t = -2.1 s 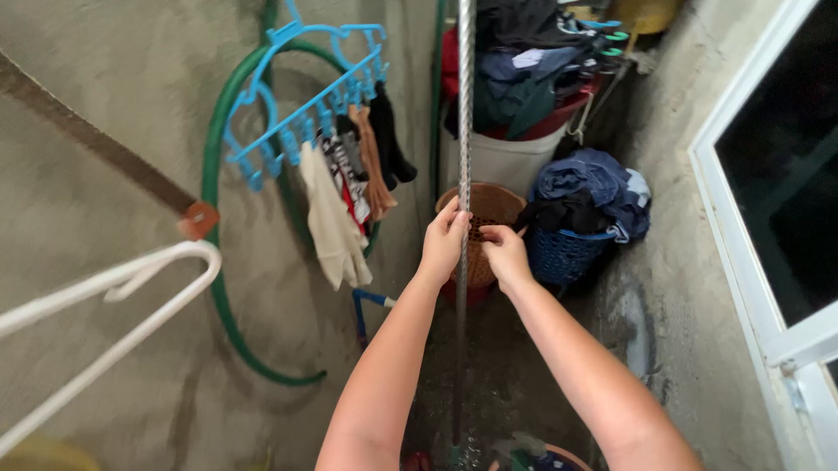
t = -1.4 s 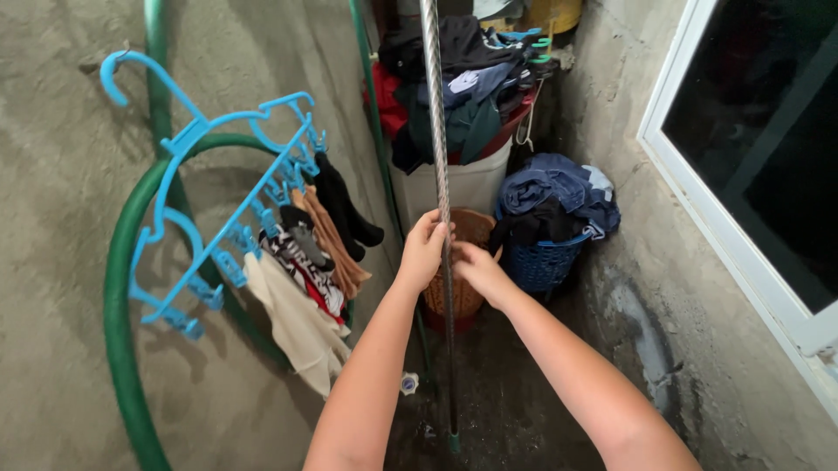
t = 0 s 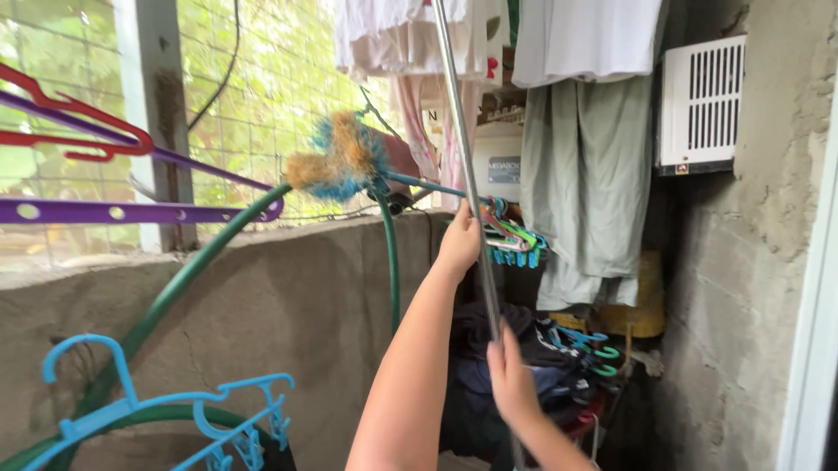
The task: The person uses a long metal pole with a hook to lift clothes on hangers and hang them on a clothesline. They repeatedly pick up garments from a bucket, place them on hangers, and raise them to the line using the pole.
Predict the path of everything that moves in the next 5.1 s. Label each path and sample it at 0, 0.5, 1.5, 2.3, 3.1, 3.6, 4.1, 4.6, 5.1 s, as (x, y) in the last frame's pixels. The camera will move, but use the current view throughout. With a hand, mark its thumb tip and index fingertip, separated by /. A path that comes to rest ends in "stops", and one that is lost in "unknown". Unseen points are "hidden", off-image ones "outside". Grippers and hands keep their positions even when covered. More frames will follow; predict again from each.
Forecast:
metal pole with teal fork hook: (479, 229) (476, 199) (514, 215) (560, 316) (560, 307) (656, 268) (702, 190) (657, 215) (502, 246)
white shirt on hanger: (416, 20) (416, 1) (531, 8) (495, 163) (547, 186) (607, 87) (592, 54) hidden hidden
left hand: (479, 221)/(473, 198) (466, 192)/(469, 173) (453, 213)/(457, 201) (482, 195)/(465, 205) (554, 248)/(557, 247) (582, 237)/(562, 220) (513, 214)/(508, 200) (493, 224)/(493, 215) (484, 260)/(506, 265)
right hand: (492, 348)/(502, 321) (468, 189)/(477, 164) (507, 178)/(512, 154) outside outside (644, 294)/(650, 295) (684, 127)/(693, 139) (643, 153)/(643, 167) (492, 213)/(503, 176)

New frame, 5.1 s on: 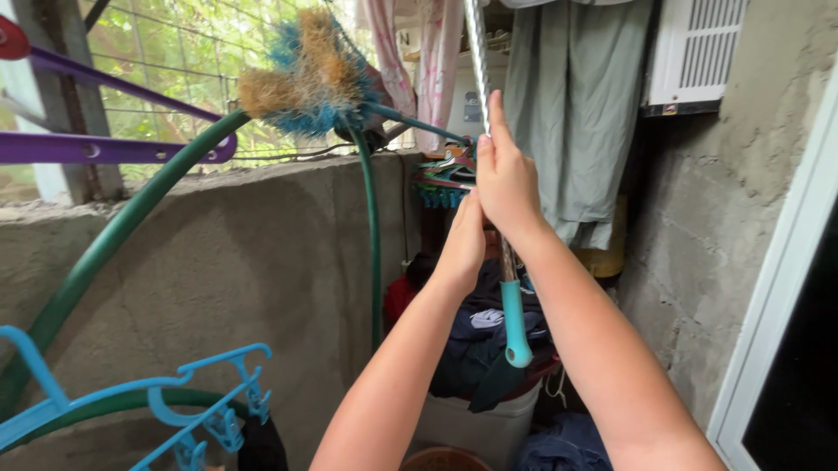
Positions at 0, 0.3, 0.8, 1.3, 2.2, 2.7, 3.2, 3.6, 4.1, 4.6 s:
metal pole with teal fork hook: (495, 177) (463, 162) (470, 153) (477, 207) (499, 369) (467, 408) (504, 421) (509, 417) (506, 395) (499, 415)
black Under Armour shorts: (482, 285) (482, 285) (482, 285) (482, 285) (482, 285) (482, 285) (482, 285) (482, 285) (482, 285) (526, 253)
blue plastic hanger: (558, 275) (558, 275) (558, 275) (558, 275) (558, 275) (558, 275) (558, 275) (558, 275) (558, 275) (563, 251)
left hand: (474, 193)/(497, 198) (466, 211)/(484, 229) (474, 170)/(494, 193) (477, 226)/(491, 247) (471, 325)/(484, 330) (476, 339)/(473, 348) (512, 365)/(510, 352) (520, 352)/(517, 363) (513, 359)/(513, 369) (510, 361)/(507, 373)
right hand: (485, 138)/(500, 92) (453, 130)/(469, 87) (461, 104)/(477, 66) (464, 156)/(472, 148) (488, 426)/(486, 423) (484, 417)/(467, 402) (497, 355)/(487, 359) (551, 326)/(545, 324) (537, 296)/(547, 296) (557, 274)/(562, 278)

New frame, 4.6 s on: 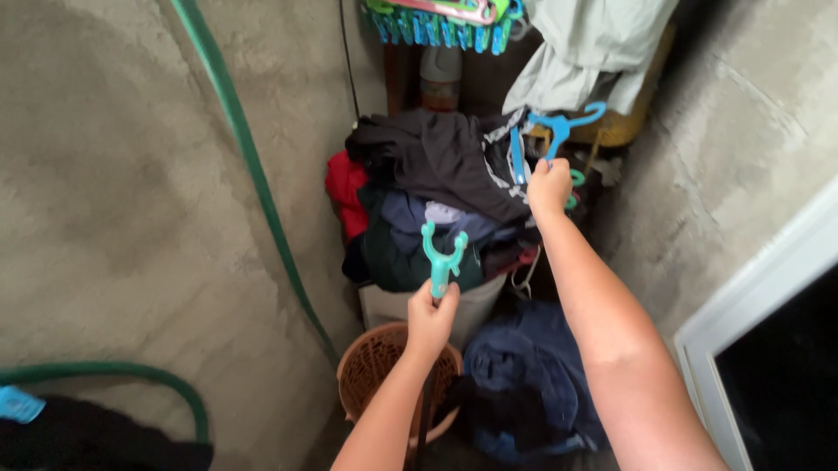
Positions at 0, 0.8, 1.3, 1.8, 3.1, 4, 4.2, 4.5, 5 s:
metal pole with teal fork hook: (432, 351) (403, 427) (414, 422) (417, 430) (464, 399) (462, 427) (461, 433) (461, 434) (453, 439)
black Under Armour shorts: (445, 160) (602, 379) outside (595, 468) outside (357, 451) (360, 454) (355, 451) outside
blue plastic hanger: (550, 131) (791, 124) (767, 171) (654, 199) (419, 366) (439, 352) (438, 353) (438, 360) (435, 344)
left hand: (455, 284)/(449, 299) (442, 352)/(444, 360) (445, 334)/(441, 351) (459, 343)/(459, 342) (491, 329)/(498, 328) (372, 302)/(364, 281) (371, 303)/(370, 287) (368, 299)/(373, 291) (490, 343)/(457, 304)
right hand: (543, 159)/(548, 165) outside outside (755, 238)/(749, 229) (475, 282)/(497, 275) (498, 297)/(510, 288) (495, 296)/(508, 286) (496, 297)/(507, 289) (489, 287)/(498, 283)

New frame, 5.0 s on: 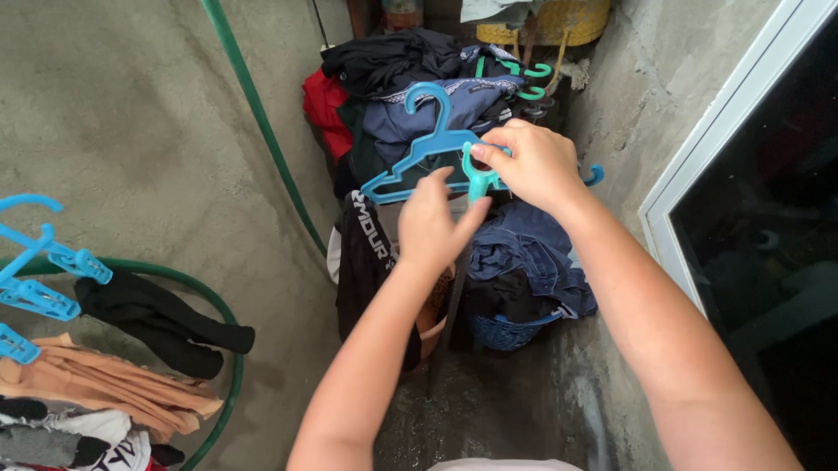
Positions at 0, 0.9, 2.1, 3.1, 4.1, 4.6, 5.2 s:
metal pole with teal fork hook: (458, 277) (454, 276) (440, 249) (446, 254) (435, 264) (435, 271) (430, 283)
black Under Armour shorts: (369, 277) (380, 233) (353, 254) (458, 239) (438, 264) (437, 278) (437, 276)
blue plastic hanger: (443, 149) (467, 138) (467, 150) (448, 142) (427, 162) (435, 157) (433, 151)
left hand: (480, 201)/(449, 174) (479, 183)/(456, 170) (488, 149)/(469, 128) (471, 133)/(453, 120) (461, 146)/(439, 140) (468, 151)/(446, 142) (432, 237)/(419, 222)
right hand: (474, 151)/(481, 151) (503, 146)/(507, 141) (448, 251)/(447, 248) (565, 147)/(551, 128) (514, 174)/(508, 165) (462, 183)/(468, 149) (450, 157)/(465, 165)

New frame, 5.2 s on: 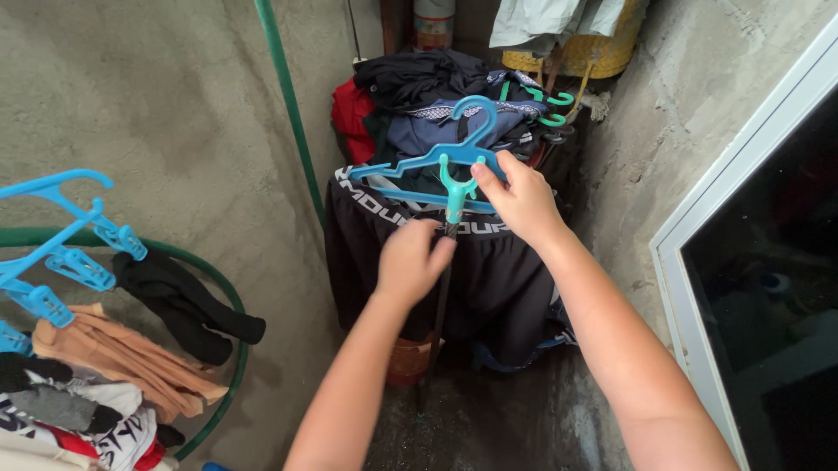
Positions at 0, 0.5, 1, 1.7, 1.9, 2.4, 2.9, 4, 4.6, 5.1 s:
metal pole with teal fork hook: (444, 288) (436, 289) (445, 275) (509, 124) (499, 108) (425, 48) outside outside (418, 146) (432, 256)
black Under Armour shorts: (452, 281) (466, 276) (443, 275) outside outside outside outside hidden hidden hidden
left hand: (449, 243)/(437, 228) (455, 238)/(442, 233) (451, 296)/(439, 282) outside (478, 117)/(478, 85) (437, 106)/(434, 127) outside outside (430, 113)/(424, 111) (423, 226)/(429, 210)
right hand: (475, 166)/(488, 177) (481, 146)/(487, 148) (472, 164)/(488, 173) (478, 271)/(479, 255) (483, 185)/(483, 171) (440, 61)/(454, 16) outside/(390, 16) outside (442, 210)/(435, 203) (417, 236)/(415, 232)

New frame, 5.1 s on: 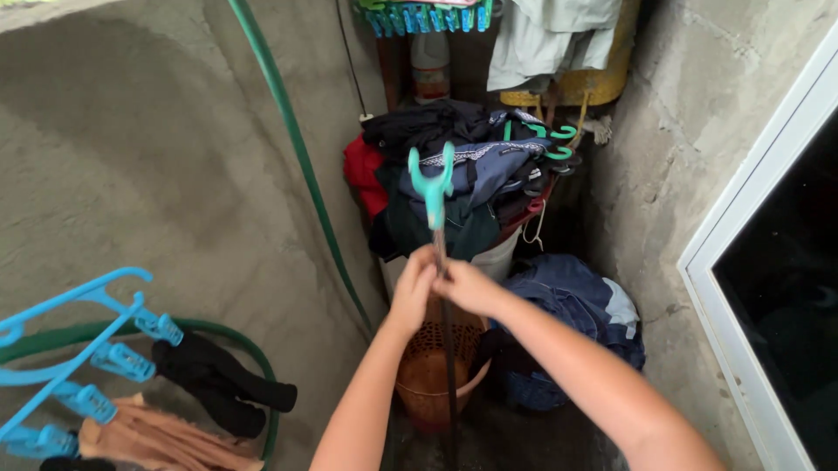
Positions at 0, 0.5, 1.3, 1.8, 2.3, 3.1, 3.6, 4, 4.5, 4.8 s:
metal pole with teal fork hook: (445, 301) (444, 303) (425, 274) (423, 286) (429, 304) (429, 340) (449, 336) (455, 335) (457, 328) (452, 319)
blue jacket on green hanger: (474, 170) (474, 170) (473, 160) (535, 147) (551, 177) (472, 237) (466, 293) (466, 299) (479, 290) (472, 282)
left hand: (433, 272)/(438, 254) (442, 222)/(443, 218) (425, 217)/(425, 218) (419, 220)/(420, 218) (427, 224)/(426, 219) (428, 247)/(434, 243) (446, 235)/(467, 256) (454, 239)/(475, 259) (460, 240)/(477, 258) (465, 286)/(468, 293)
right hand: (428, 282)/(426, 277) (494, 193)/(489, 191) (519, 136)/(524, 134) (580, 111)/(577, 101) (583, 158)/(586, 150) (516, 152)/(518, 145) (517, 218)/(521, 206) (515, 229)/(521, 218) (520, 230)/(531, 221) (509, 231)/(520, 190)

